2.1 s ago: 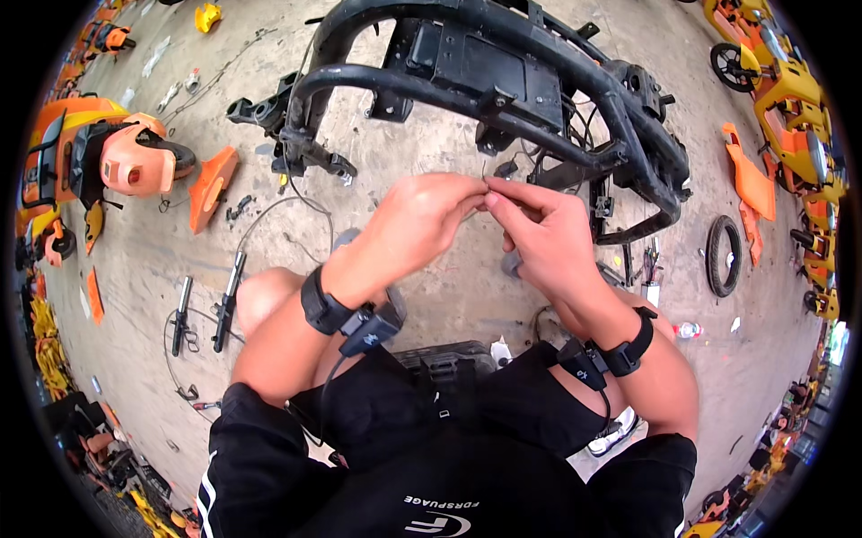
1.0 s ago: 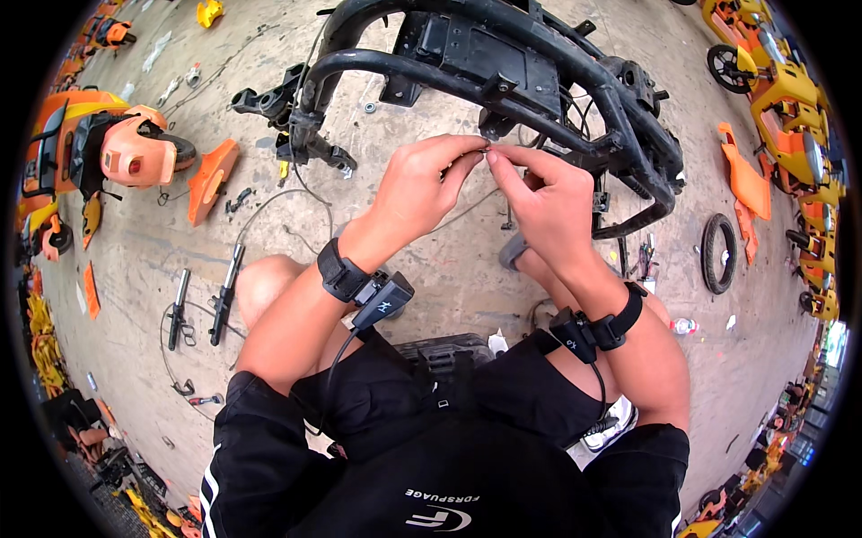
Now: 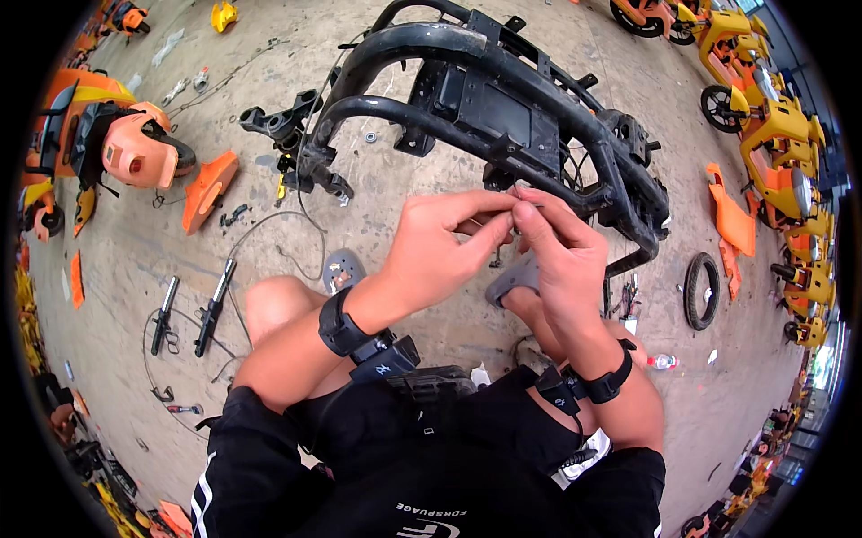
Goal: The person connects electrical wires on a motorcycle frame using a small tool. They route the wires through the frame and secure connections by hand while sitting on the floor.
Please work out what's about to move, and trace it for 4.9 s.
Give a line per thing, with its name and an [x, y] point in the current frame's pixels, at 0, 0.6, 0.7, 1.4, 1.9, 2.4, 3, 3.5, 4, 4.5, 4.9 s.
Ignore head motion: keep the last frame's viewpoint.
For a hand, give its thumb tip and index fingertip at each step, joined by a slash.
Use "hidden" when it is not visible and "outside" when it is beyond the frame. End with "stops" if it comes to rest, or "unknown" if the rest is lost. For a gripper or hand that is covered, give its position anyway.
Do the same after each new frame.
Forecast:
thin black cable with red wire ends: [509, 215] [499, 221] [501, 220] [490, 201] [489, 184] [492, 192] [514, 172] [483, 171] [523, 163] [529, 154] [531, 151]
left hand: [507, 218]/[512, 201] [487, 187]/[487, 181] [484, 177]/[485, 171] [483, 122]/[496, 111] [486, 142]/[503, 130] [486, 135]/[487, 130] [514, 123]/[511, 120] [497, 125]/[506, 113] [518, 152]/[514, 136] [525, 147]/[516, 145] [522, 146]/[513, 134]
right hand: [520, 212]/[515, 194] [523, 189]/[506, 195] [526, 184]/[509, 189] [524, 165]/[518, 158] [514, 160]/[519, 155] [506, 162]/[514, 147] [523, 142]/[522, 145] [517, 145]/[516, 144] [533, 138]/[530, 142] [537, 129]/[527, 136] [536, 127]/[528, 136]

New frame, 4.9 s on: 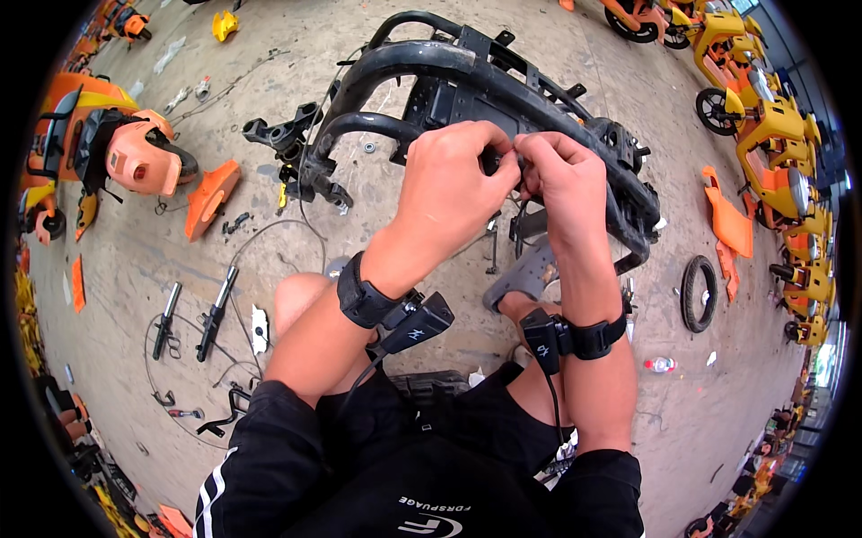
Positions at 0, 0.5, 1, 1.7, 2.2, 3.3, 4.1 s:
thin black cable with red wire ends: [517, 161] [507, 163] [509, 157] [512, 161] [473, 183] [494, 166] [482, 167]
left hand: [508, 156]/[501, 146] [502, 152]/[500, 147] [501, 150]/[500, 135] [505, 155]/[505, 144] [486, 153]/[485, 149] [494, 160]/[496, 151] [481, 156]/[476, 152]
right hand: [522, 138]/[515, 147] [523, 141]/[511, 140] [520, 153]/[522, 149] [524, 159]/[522, 148] [510, 158]/[508, 153] [509, 169]/[504, 157] [501, 176]/[499, 165]

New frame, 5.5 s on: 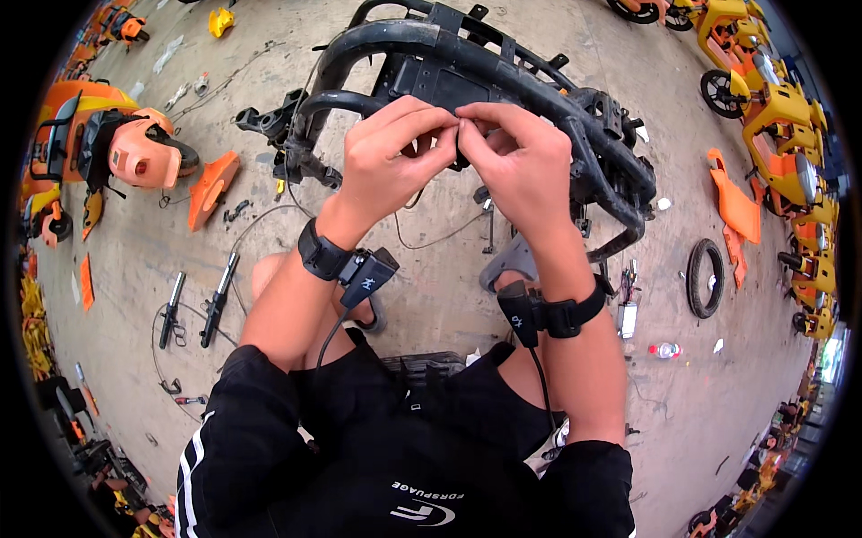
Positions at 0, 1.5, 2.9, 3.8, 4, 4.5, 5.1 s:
thin black cable with red wire ends: [455, 137] [469, 140] [468, 129] stops
left hand: [451, 130]/[452, 120] [462, 159]/[466, 142] [464, 145]/[463, 134] [469, 144]/[468, 137] [468, 146]/[466, 138] [466, 139]/[466, 134] [468, 142]/[452, 148]
right hand: [469, 131]/[469, 115] [488, 134]/[479, 129] [481, 134]/[486, 121] [485, 140]/[468, 122] [482, 136]/[470, 121] [488, 114]/[485, 105] [489, 123]/[487, 111]

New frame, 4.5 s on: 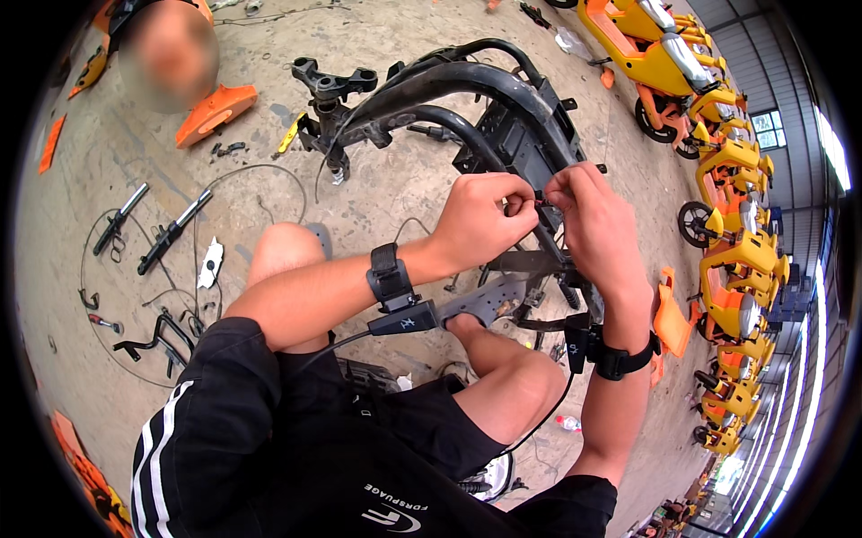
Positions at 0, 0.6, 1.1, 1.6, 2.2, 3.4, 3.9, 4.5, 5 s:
left hand: [530, 208]/[530, 202] [530, 211]/[514, 207] [533, 203]/[520, 204] [530, 212]/[517, 215] [522, 208]/[528, 200] [537, 197]/[542, 191] [528, 200]/[539, 188] [538, 198]/[536, 189] [530, 204]/[539, 196]
right hand: [557, 198]/[559, 191] [553, 204]/[555, 195] [552, 202]/[559, 199] [546, 208]/[551, 203] [545, 198]/[538, 199] [547, 197]/[541, 196] [545, 200]/[543, 197] [551, 204]/[559, 201] [543, 199]/[549, 190]

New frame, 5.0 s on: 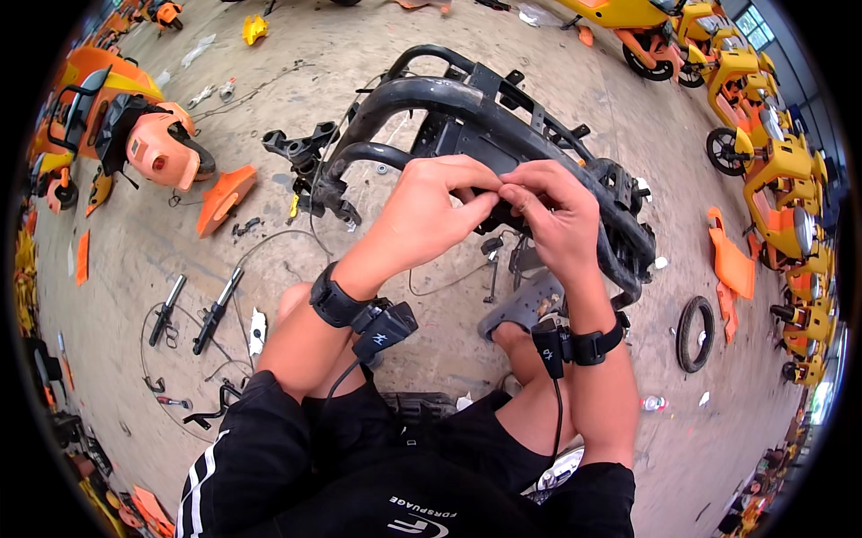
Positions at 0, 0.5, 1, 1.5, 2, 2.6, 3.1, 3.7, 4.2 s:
thin black cable with red wire ends: [500, 186] [493, 188] [491, 202] [507, 185] [499, 189] [501, 191] [493, 195] [464, 232] [467, 219]
left hand: [493, 200]/[501, 188] [500, 202]/[489, 183] [495, 203]/[488, 194] [496, 190]/[497, 176] [494, 195]/[497, 183] [492, 195]/[499, 182] [491, 193]/[492, 184] [481, 188]/[481, 183] [477, 184]/[477, 180]
right hand: [506, 189]/[511, 177] [507, 180]/[508, 182] [506, 172]/[507, 178] [515, 170]/[504, 181] [511, 198]/[509, 188] [513, 208]/[509, 189] [509, 206]/[509, 189] [504, 207]/[503, 195] [507, 197]/[500, 196]

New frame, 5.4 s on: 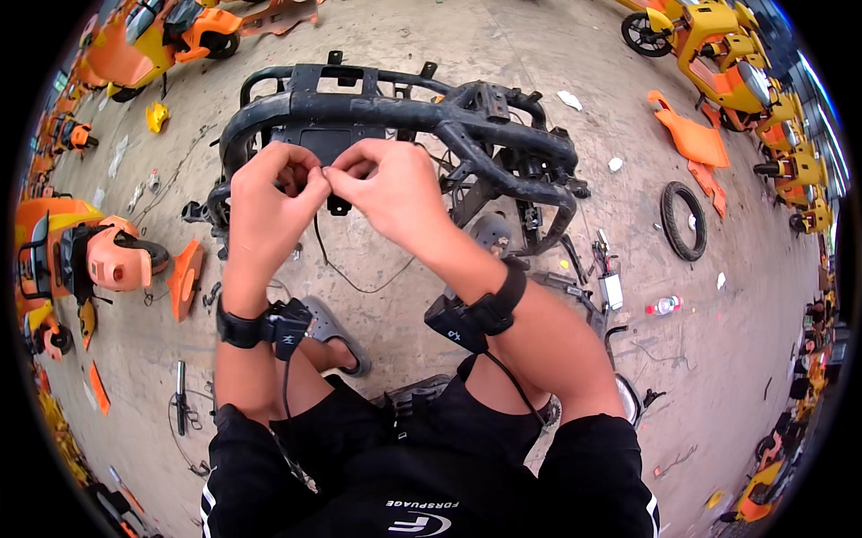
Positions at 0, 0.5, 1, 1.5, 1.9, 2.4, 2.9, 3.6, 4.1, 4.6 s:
thin black cable with red wire ends: [318, 218] [305, 192] [289, 173] [264, 162] [312, 202] [332, 209] [331, 173] [338, 170] stops
red-handled screwdriver: hidden hidden [539, 399] [539, 399] [561, 386] [607, 357] [425, 192] [419, 191] stops
left hand: [320, 172]/[312, 168] [283, 143]/[273, 144] [276, 136]/[262, 133] [268, 125]/[256, 121] [309, 158]/[299, 163] [327, 174]/[328, 152] [324, 181]/[331, 164] stops
right hand: [332, 174]/[342, 173] [336, 205]/[346, 200] [464, 416]/[458, 402] [525, 387]/[521, 391] [501, 385]/[505, 388] [607, 371]/[587, 342] [429, 201]/[424, 181] [423, 200]/[416, 179] [418, 202]/[411, 182] [415, 190]/[400, 189]

